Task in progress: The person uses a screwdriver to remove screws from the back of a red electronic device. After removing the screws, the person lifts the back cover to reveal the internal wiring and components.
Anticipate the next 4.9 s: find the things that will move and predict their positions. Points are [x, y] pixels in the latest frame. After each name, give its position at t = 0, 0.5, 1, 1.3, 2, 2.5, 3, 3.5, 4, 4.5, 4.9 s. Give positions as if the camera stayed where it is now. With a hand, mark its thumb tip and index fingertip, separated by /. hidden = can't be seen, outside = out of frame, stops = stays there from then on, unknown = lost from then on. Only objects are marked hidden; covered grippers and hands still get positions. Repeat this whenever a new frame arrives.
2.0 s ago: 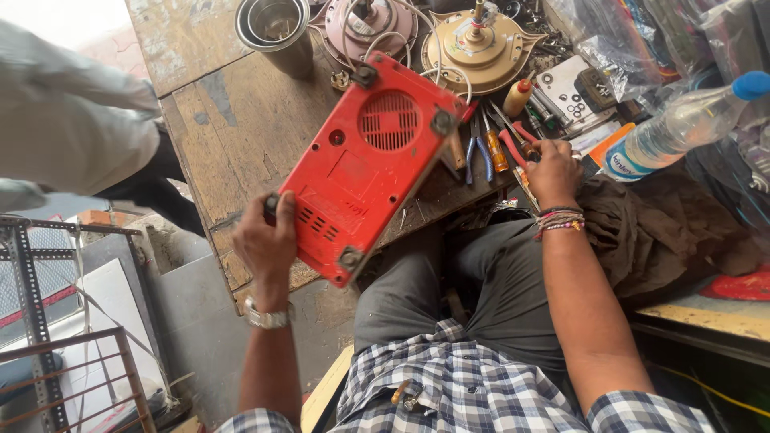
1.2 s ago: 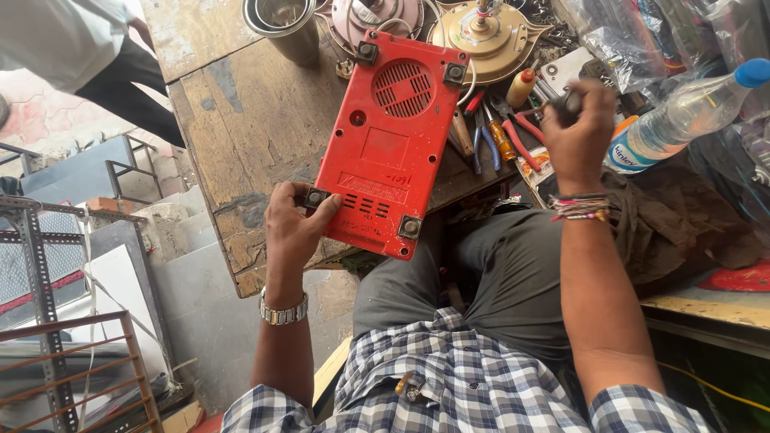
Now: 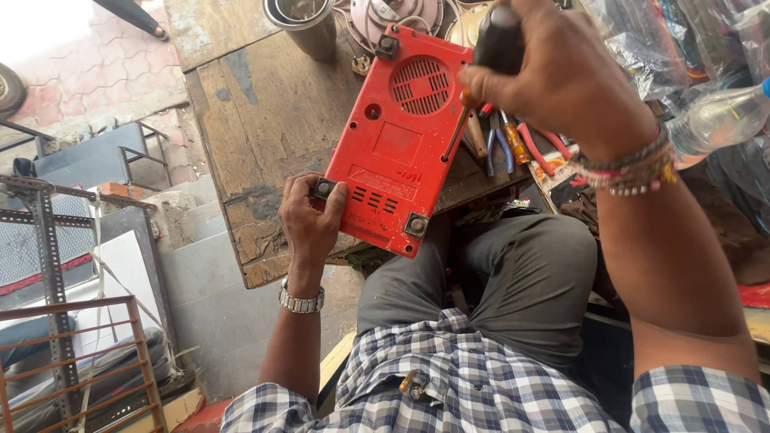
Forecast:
red electronic device: [399, 138] [398, 142] [393, 145] [395, 143] [399, 127] [396, 99] [395, 100] [387, 90] [400, 110] [398, 119] [398, 124]
large screwdriver with black and orange handle: [484, 66] [457, 101] [453, 95] [474, 111] [470, 107] [432, 134] [431, 137] [360, 139] [373, 161] [352, 204] [357, 211]
left hand: [342, 185]/[326, 181] [343, 185]/[325, 183] [340, 186]/[324, 186] [341, 185]/[327, 182] [328, 144]/[316, 150] [334, 107]/[318, 123] [334, 109]/[319, 121] [335, 110]/[318, 123] [325, 137]/[313, 143] [332, 152]/[316, 149] [335, 158]/[316, 154]
right hand: [470, 80]/[503, 20] [430, 106]/[447, 86] [437, 79]/[442, 100] [484, 74]/[473, 70] [548, 22]/[521, 8] [507, 57]/[463, 39] [489, 54]/[453, 51] [312, 131]/[332, 110] [365, 169]/[358, 178] [327, 231]/[318, 198] [338, 231]/[319, 196]

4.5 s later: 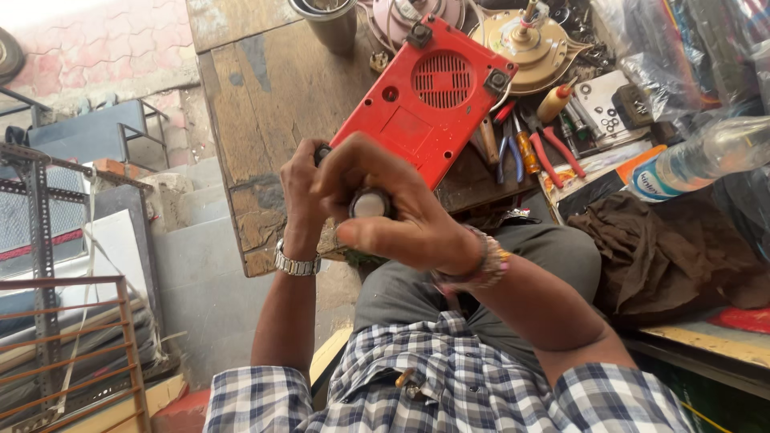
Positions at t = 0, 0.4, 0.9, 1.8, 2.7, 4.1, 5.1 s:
red electronic device: [413, 125] [412, 130] [410, 130] [431, 146] [437, 141] stops
large screwdriver with black and orange handle: [371, 207] [378, 214] [392, 212] [494, 194] [393, 200] [401, 209] [425, 206]
left hand: [344, 152]/[328, 148] [347, 158]/[328, 153] [344, 157]/[330, 164] [396, 192]/[368, 174] [390, 173]/[380, 167] [388, 176]/[384, 173] [396, 178]/[388, 167]
right hand: [344, 231]/[338, 197] [359, 233]/[340, 196] [369, 240]/[350, 189] [474, 226]/[473, 212] [379, 232]/[382, 212] [378, 243]/[384, 222] [396, 232]/[403, 213]

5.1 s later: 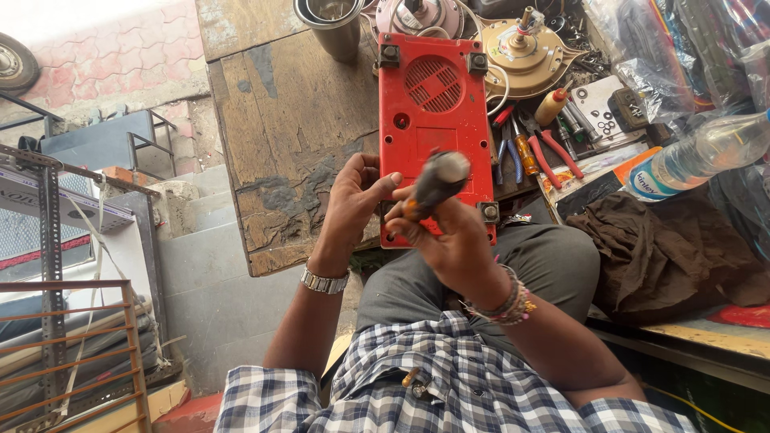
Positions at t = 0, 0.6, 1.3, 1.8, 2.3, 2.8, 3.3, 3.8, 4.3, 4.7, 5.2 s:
large screwdriver with black and orange handle: [423, 200] [653, 174] [637, 133] [531, 2] outside outside outside outside outside outside outside
right hand: [395, 225]/[402, 207] [572, 173]/[590, 154] [571, 128]/[588, 117] outside outside outside outside outside outside [482, 2]/outside [483, 5]/outside

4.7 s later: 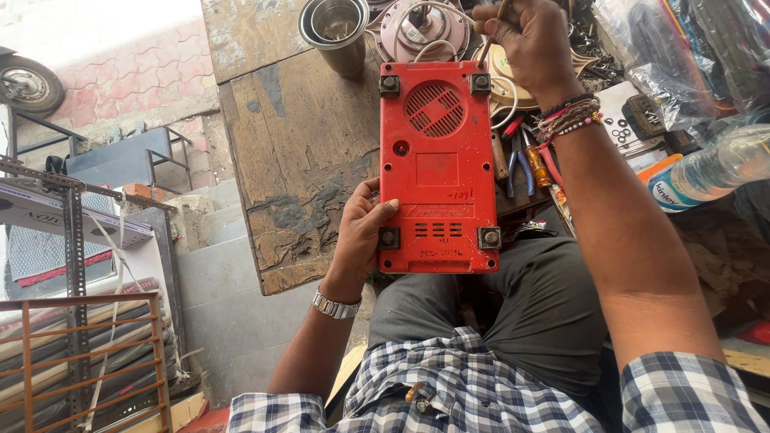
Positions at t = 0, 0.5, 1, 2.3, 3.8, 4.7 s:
red electronic device: [438, 167] [440, 168] [439, 167] [437, 190] [444, 181] [448, 161]
large screwdriver with black and orange handle: [502, 12] [507, 12] [502, 19] [537, 20] [514, 10] [521, 20]
left hand: [394, 199]/[391, 178] [394, 200]/[390, 178] [400, 199]/[387, 156] [401, 229]/[385, 182] [408, 216]/[394, 171] [408, 192]/[395, 144]
right hand: [487, 24]/[486, 6] [489, 26]/[489, 2] [483, 26]/[488, 27] [509, 30]/[516, 29] [504, 30]/[502, 11] [513, 3]/[513, 2]

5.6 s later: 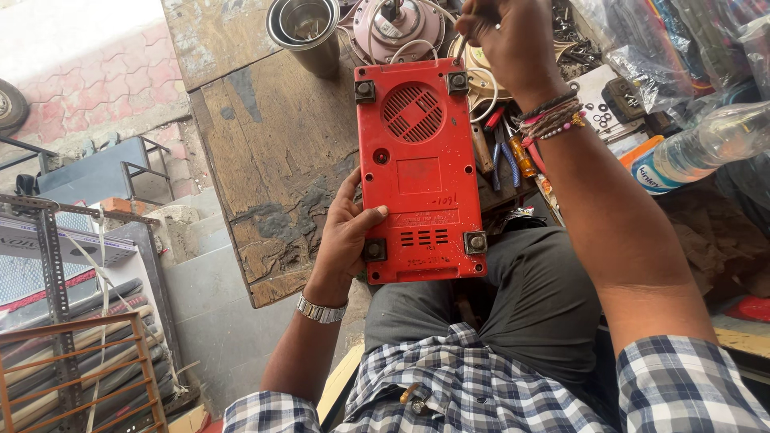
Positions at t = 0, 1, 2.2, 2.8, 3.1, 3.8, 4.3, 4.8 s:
large screwdriver with black and orange handle: [474, 14] outside outside [473, 5] [464, 8] [460, 5] [460, 3] [528, 55]
right hand: [455, 18]/[464, 15] [442, 10]/outside [461, 6]/outside [454, 9]/outside [442, 15]/[463, 2] [443, 13]/[454, 7] [441, 8]/outside unknown

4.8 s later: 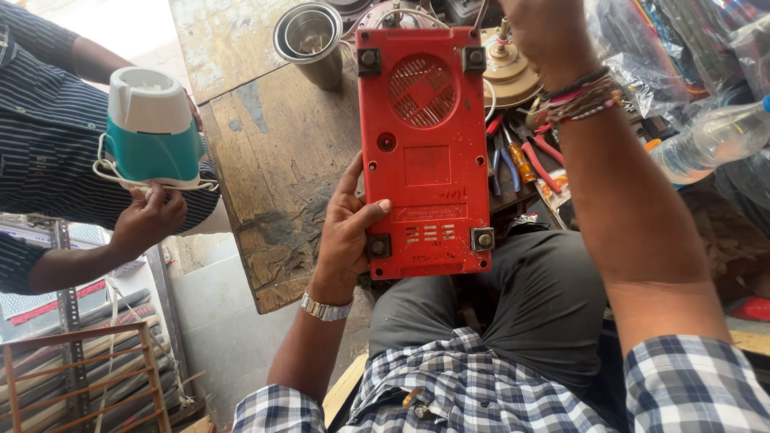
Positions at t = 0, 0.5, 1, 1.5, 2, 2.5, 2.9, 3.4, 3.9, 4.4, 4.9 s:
red electronic device: [426, 156] [424, 167] [417, 179] [420, 179] [421, 178] [422, 176] [424, 168] [423, 180] [423, 182] [425, 173] [426, 171]
large screwdriver with black and orange handle: [531, 51] [630, 121] [571, 265] [549, 265] [561, 224] [537, 254] [538, 251] [574, 281] [555, 271] [544, 267] [533, 260]
left hand: [385, 201]/[369, 149] [386, 203]/[368, 154] [382, 210]/[366, 163] [386, 209]/[370, 162] [385, 208]/[370, 163] [387, 209]/[374, 164] [388, 205]/[373, 160] [388, 211]/[368, 160] [389, 209]/[370, 162] stops

